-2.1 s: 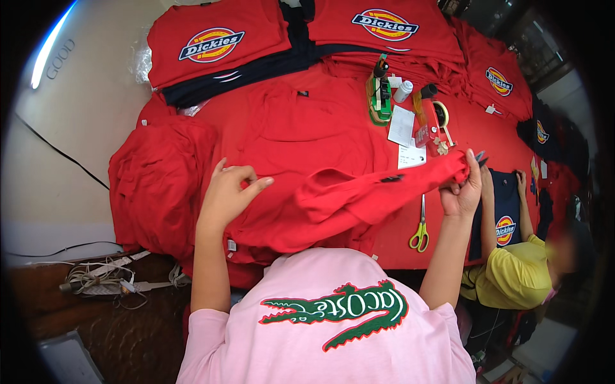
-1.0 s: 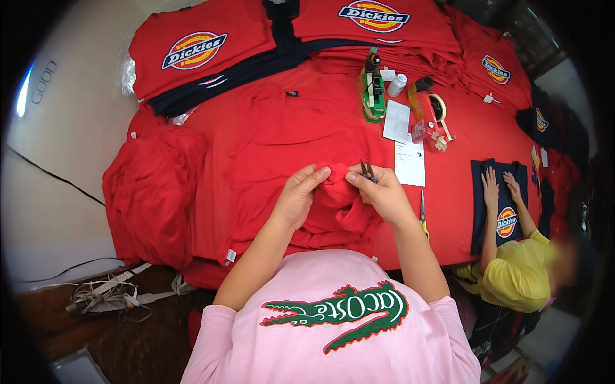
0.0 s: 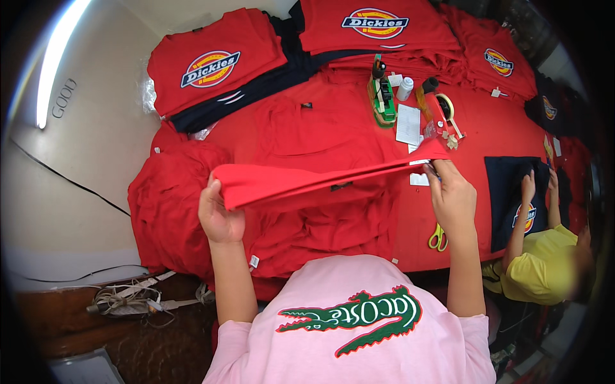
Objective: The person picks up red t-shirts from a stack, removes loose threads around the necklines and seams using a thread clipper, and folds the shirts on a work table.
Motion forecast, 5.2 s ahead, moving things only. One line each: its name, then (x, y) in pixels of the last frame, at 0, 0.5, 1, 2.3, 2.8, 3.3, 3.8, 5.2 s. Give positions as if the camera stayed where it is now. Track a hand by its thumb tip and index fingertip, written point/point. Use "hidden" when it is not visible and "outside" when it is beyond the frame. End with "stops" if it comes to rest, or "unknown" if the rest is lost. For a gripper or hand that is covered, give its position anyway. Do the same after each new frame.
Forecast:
red sleeveless t-shirt: (327, 187) (339, 224) (334, 217) (376, 197) (359, 189) (366, 198) (356, 205) (345, 203)
blue thread clipper: (433, 170) (417, 207) (400, 238) (451, 189) (464, 164) (479, 167) (490, 171) (407, 212)
left hand: (215, 185)/(222, 172) (286, 256)/(285, 249) (293, 247)/(293, 240) (287, 187)/(305, 205) (309, 202)/(298, 189) (306, 223)/(298, 230) (302, 225)/(292, 232) (366, 211)/(358, 200)
right hand: (428, 173)/(430, 165) (409, 247)/(407, 244) (383, 240)/(380, 232) (467, 141)/(460, 143) (452, 152)/(451, 156) (471, 162)/(474, 172) (480, 158)/(476, 164) (395, 212)/(396, 196)

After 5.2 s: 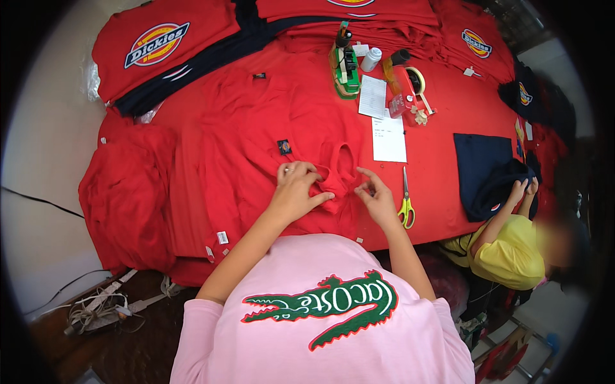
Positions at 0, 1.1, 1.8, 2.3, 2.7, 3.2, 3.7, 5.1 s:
red sleeveless t-shirt: (303, 182) (261, 176) (259, 182) (215, 205) (182, 232) (139, 348) (281, 180) (230, 271)
blue thread clipper: (370, 189) (392, 177) (385, 183) (381, 194) (368, 202) (372, 208) (375, 211) (468, 251)
left hand: (326, 191)/(316, 179) (133, 166)/(173, 133) (127, 179)/(143, 173) (110, 202)/(131, 201) (81, 251)/(86, 246) unknown
right hand: (357, 190)/(358, 173) (372, 184)/(375, 180) (369, 181)/(364, 172) (369, 182)/(362, 181) (352, 204)/(346, 199) (313, 277)/(306, 271) (365, 201)/(365, 199) (465, 243)/(465, 222)

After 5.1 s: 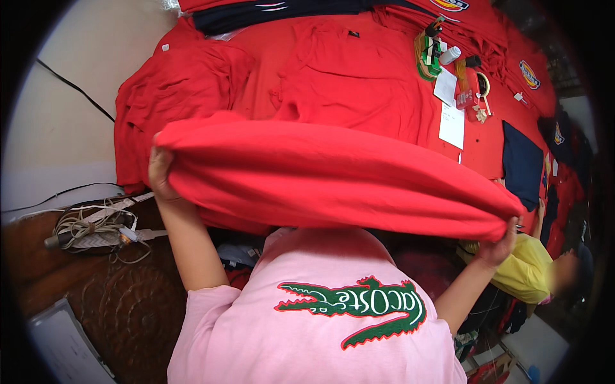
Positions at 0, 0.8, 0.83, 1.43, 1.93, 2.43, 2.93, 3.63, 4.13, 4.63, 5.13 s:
red sleeveless t-shirt: (332, 178) (329, 114) (326, 122) (346, 159) (422, 206) outside outside (203, 311) (206, 274) (233, 220) (246, 212)
blue thread clipper: (515, 226) (455, 197) (448, 198) (492, 162) (541, 77) (395, 197) (212, 299) (248, 289) (256, 287) (319, 256) (365, 229)
left hand: (163, 149)/(168, 129) (212, 153)/(215, 147) (220, 163)/(224, 158) (168, 143)/(174, 125) (34, 170)/(47, 138) (285, 322)/(282, 294) (203, 314)/(199, 299) (175, 303)/(179, 304) (213, 241)/(207, 241) (263, 226)/(261, 218) (241, 197)/(227, 187)
right hand: (514, 218)/(516, 199) (462, 170)/(459, 173) (451, 175)/(449, 178) (494, 136)/(488, 123) (549, 54)/(541, 42) (363, 237)/(312, 234) (214, 306)/(186, 315) (264, 289)/(260, 282) (259, 298)/(248, 289) (320, 256)/(315, 248) (332, 252)/(330, 248)

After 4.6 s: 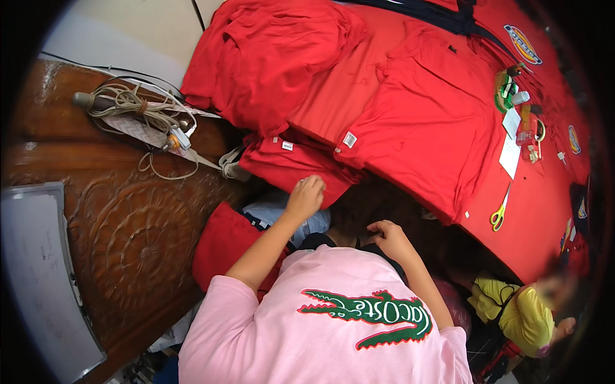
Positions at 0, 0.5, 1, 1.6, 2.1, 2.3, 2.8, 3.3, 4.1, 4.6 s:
red sleeveless t-shirt: (428, 125) (428, 125) (434, 125) (441, 126) (489, 148) (490, 146) (291, 228) (210, 187) (230, 230) (304, 167)
blue thread clipper: (373, 236) (424, 222) (467, 208) (485, 160) (544, 199) (563, 180) (385, 87) (294, 143) (296, 244) (348, 235)
left hand: (320, 192)/(322, 182) (301, 158)/(288, 145) (334, 153)/(329, 155) (376, 93)/(373, 100) (337, 53)/(344, 48) (289, 37)/(294, 12) (284, 158)/(305, 142) (195, 126)/(208, 118) (243, 182)/(244, 182) (330, 202)/(334, 191)
right hand: (374, 236)/(370, 227) (389, 234)/(385, 231) (465, 204)/(469, 200) (478, 158)/(482, 165) (540, 198)/(541, 190) (557, 173)/(564, 169) (389, 103)/(359, 80) (288, 154)/(270, 126) (300, 254)/(291, 239) (347, 244)/(347, 229)

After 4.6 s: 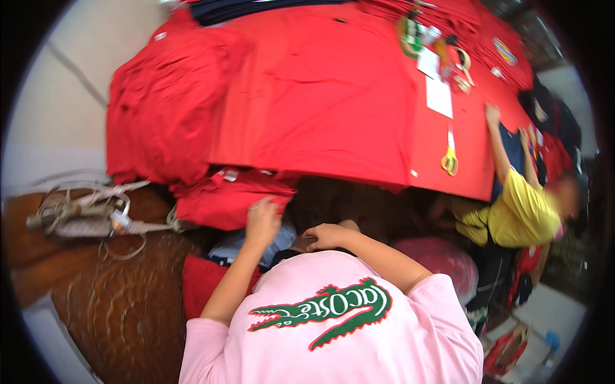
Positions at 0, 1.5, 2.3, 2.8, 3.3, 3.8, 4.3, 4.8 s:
red sleeveless t-shirt: (234, 200) (246, 184) stops
red sleeveless t-shirt: (336, 106) (344, 152) (313, 127) (274, 57) (357, 94) (339, 111) (356, 111) (357, 111)
blue thread clipper: (307, 241) (419, 207) (370, 182) (428, 145) (493, 66) (397, 155) (441, 129) (399, 138)
left hand: (277, 218)/(276, 206) (278, 220)/(271, 212) (359, 38)/(351, 27) (138, 23)/outside (227, 46)/(226, 26) (228, 138)/(227, 119) (247, 146)/(247, 138) (261, 129)/(255, 123)
right hand: (309, 250)/(305, 235) (418, 212)/(415, 208) (359, 194)/(349, 175) (425, 126)/(425, 126) (495, 49)/(495, 42) (390, 152)/(399, 139) (435, 130)/(438, 123) (392, 142)/(394, 132)

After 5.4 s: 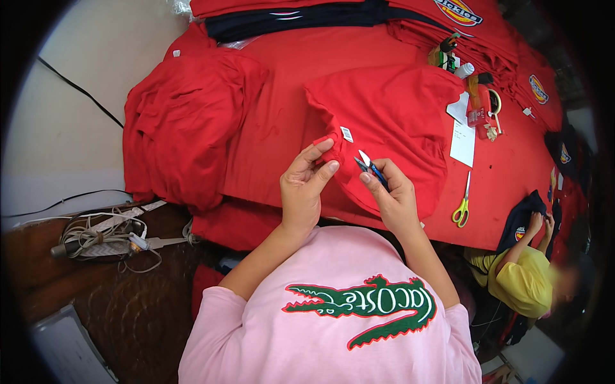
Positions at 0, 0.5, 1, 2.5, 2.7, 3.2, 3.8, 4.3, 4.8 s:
red sleeveless t-shirt: (389, 134) (390, 136) (383, 135) (367, 145) (366, 147) (366, 148) (379, 140) stops
blue thread clipper: (372, 169) (362, 167) (407, 163) (449, 193) (445, 196) (444, 183) (440, 184) (436, 185) (492, 200)
left hand: (335, 167)/(325, 138) (349, 171)/(316, 126) (322, 171)/(322, 143) (254, 159)/(256, 158) (252, 159)/(255, 154) (270, 165)/(269, 161) (281, 138)/(269, 160) (299, 152)/(284, 174) (289, 162)/(275, 181)
right hand: (361, 175)/(366, 177) (355, 173)/(356, 175) (398, 169)/(393, 169) (443, 188)/(441, 188) (435, 189)/(436, 190) (440, 178)/(441, 181) (455, 183)/(456, 175) (432, 183)/(437, 177) (478, 196)/(484, 196)

